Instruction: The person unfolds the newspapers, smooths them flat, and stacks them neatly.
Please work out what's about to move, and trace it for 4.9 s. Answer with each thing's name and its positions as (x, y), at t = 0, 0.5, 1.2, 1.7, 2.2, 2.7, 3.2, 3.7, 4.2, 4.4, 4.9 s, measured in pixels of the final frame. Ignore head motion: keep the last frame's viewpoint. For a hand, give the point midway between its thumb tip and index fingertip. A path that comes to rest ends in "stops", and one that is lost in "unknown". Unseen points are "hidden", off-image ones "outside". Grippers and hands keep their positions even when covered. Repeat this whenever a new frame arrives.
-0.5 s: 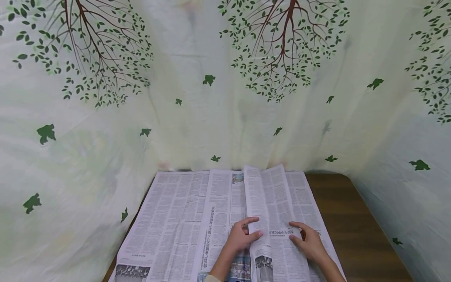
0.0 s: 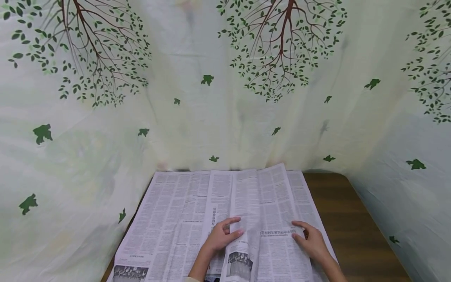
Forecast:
printed newspaper sheet: (264, 224) (253, 224) (246, 224) (242, 224) (236, 223) (231, 224) (229, 225) stops
left hand: (235, 224) (216, 225) (199, 227) (190, 227) (179, 230) (169, 231) (160, 232) (147, 239) (133, 241) (129, 242) (126, 247)
right hand: (286, 228) (289, 230) (294, 231) (296, 231) (301, 231) (305, 230) (307, 232) (309, 233) (311, 235) stops

